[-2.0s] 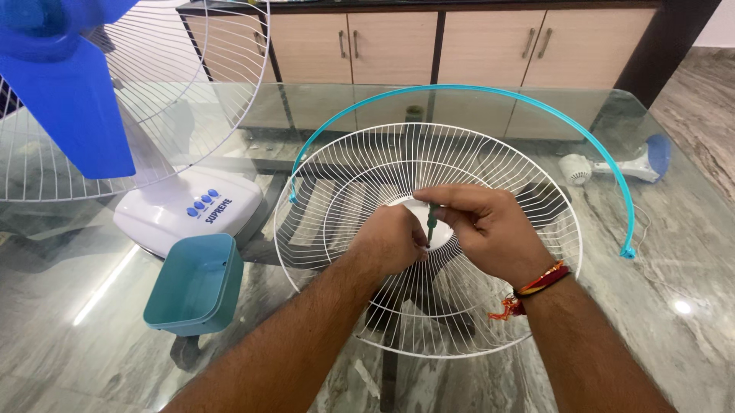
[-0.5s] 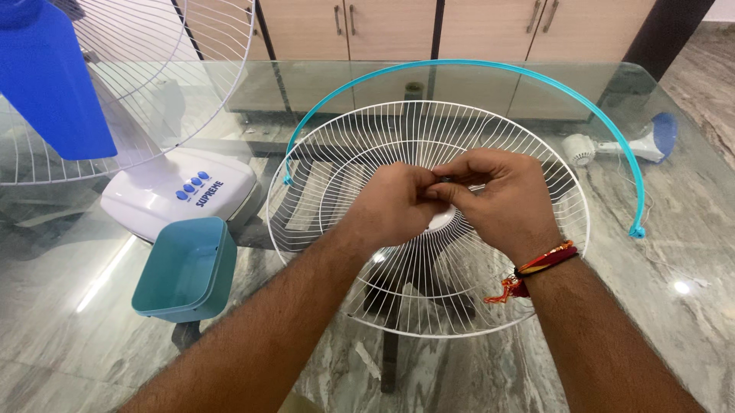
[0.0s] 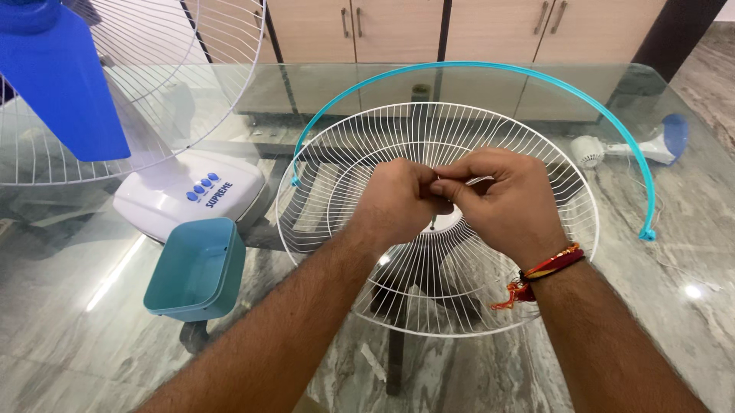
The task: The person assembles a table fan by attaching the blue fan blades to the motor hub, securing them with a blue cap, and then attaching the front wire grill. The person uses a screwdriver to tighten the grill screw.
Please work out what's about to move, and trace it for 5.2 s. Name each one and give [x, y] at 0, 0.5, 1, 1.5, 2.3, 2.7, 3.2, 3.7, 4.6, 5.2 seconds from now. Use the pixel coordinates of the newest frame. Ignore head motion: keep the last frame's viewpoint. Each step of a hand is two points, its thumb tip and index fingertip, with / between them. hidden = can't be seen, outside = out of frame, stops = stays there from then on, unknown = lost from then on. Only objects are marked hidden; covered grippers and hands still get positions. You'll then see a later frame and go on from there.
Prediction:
left hand: [448, 204]/[445, 200] [432, 203]/[437, 168] [436, 199]/[440, 197] [443, 211]/[436, 198] [440, 208]/[444, 199] [444, 206]/[430, 205] [448, 212]/[446, 203] [437, 208]/[440, 201] [441, 210]/[446, 206] [437, 206]/[442, 200]
right hand: [438, 186]/[436, 177] [443, 188]/[428, 167] [440, 189]/[439, 179] [445, 184]/[431, 175] [450, 184]/[432, 168] [447, 190]/[434, 176] [436, 186]/[458, 186] [448, 188]/[430, 178] [447, 189]/[438, 177] [438, 192]/[427, 174]

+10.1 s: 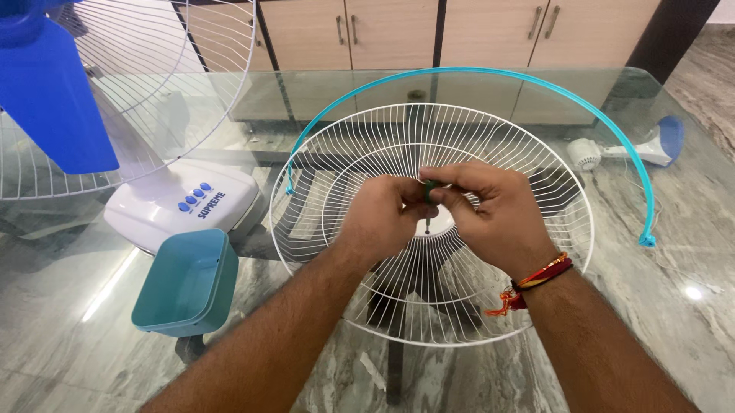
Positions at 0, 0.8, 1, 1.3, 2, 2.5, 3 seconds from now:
left hand: [429, 210]/[433, 207] [438, 219]/[432, 205] [433, 208]/[436, 203] [425, 212]/[441, 201] [430, 208]/[444, 206] [428, 206]/[436, 200] [422, 203]/[430, 191]
right hand: [441, 195]/[428, 175] [444, 192]/[423, 176] [437, 188]/[438, 175] [443, 190]/[426, 176] [445, 194]/[430, 180] [424, 198]/[433, 165] [437, 187]/[439, 173]

